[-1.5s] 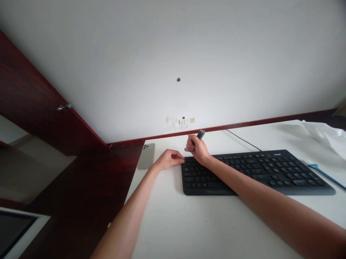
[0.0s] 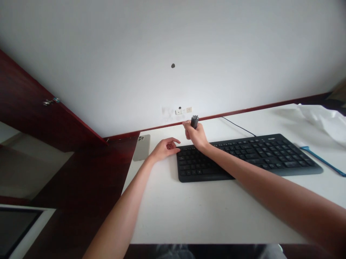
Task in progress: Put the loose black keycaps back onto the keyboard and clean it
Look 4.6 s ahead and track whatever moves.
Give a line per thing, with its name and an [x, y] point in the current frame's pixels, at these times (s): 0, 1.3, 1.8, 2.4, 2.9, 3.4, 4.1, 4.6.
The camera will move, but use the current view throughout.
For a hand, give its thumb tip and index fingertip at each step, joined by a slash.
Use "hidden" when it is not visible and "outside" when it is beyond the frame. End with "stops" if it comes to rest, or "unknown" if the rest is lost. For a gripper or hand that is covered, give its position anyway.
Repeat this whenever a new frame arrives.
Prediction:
black keycap puller tool: [194, 124] [210, 133] stops
small blue cleaning brush: [323, 160] [323, 160] [269, 151] [208, 141] [201, 154] [204, 165] [203, 167] [198, 164]
right hand: [182, 123]/[190, 130] [309, 147]/[329, 154] unknown

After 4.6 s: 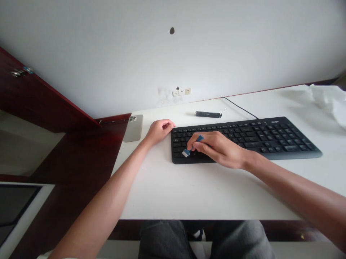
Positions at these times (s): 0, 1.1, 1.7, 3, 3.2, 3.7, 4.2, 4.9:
small blue cleaning brush: [193, 146] [209, 139] [199, 151] [197, 140] [191, 144] [190, 146] [191, 153] [191, 150]
right hand: [193, 148]/[188, 155] [202, 138]/[207, 150] [199, 144]/[200, 155] [196, 139]/[195, 151] [193, 144]/[191, 155] [191, 146]/[190, 157] [191, 149]/[191, 161] [191, 150]/[190, 162]

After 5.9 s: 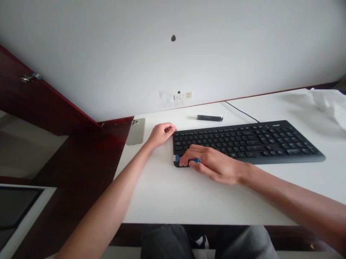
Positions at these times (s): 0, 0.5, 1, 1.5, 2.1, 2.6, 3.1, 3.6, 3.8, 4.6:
small blue cleaning brush: [187, 160] [187, 165] [187, 161] [184, 162] [196, 149] [189, 153] [197, 150] [206, 145] [201, 150] [205, 148]
right hand: [192, 164]/[182, 169] [193, 168]/[186, 174] [191, 167]/[186, 173] [191, 167]/[182, 171] [195, 151]/[194, 160] [193, 154]/[188, 159] [200, 146]/[202, 157] [203, 139]/[210, 152] [201, 143]/[210, 155] [203, 138]/[214, 150]

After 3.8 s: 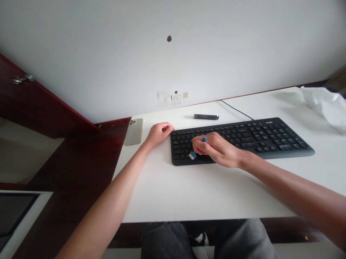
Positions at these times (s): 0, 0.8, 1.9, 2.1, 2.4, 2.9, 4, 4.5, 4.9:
small blue cleaning brush: [198, 148] [202, 146] [218, 137] [211, 142] [215, 129] [213, 131] [201, 138] [201, 137] [198, 143]
right hand: [198, 141]/[207, 152] [200, 136]/[210, 147] [209, 121]/[223, 139] [205, 129]/[217, 144] [213, 117]/[221, 134] [208, 121]/[219, 135] [201, 128]/[208, 143] [200, 129]/[209, 144] [198, 135]/[207, 148]

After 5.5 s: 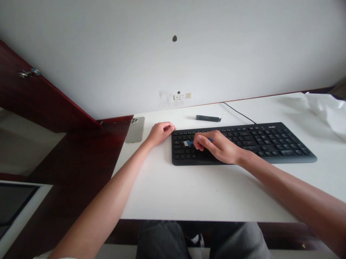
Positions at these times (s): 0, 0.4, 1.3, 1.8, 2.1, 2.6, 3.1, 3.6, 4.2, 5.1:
small blue cleaning brush: [197, 142] [194, 144] [192, 144] [188, 148] [189, 141] [187, 143] [185, 143] [191, 141] [194, 137] [196, 132]
right hand: [197, 138]/[201, 150] [196, 140]/[199, 152] [198, 139]/[198, 152] [191, 147]/[193, 158] [193, 143]/[194, 153] [191, 142]/[195, 153] [190, 142]/[194, 152] [194, 137]/[199, 149] [198, 129]/[206, 143] unknown

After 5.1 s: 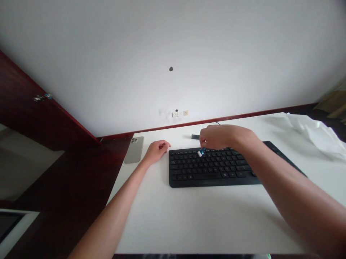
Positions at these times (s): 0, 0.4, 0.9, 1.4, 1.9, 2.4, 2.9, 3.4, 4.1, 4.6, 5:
small blue cleaning brush: [191, 152] [192, 150] [196, 149] [191, 156] [189, 157] [196, 156] [185, 157] [193, 154] [184, 155] [177, 163] [183, 152]
left hand: [168, 146]/[171, 148] [168, 140]/[169, 142] stops

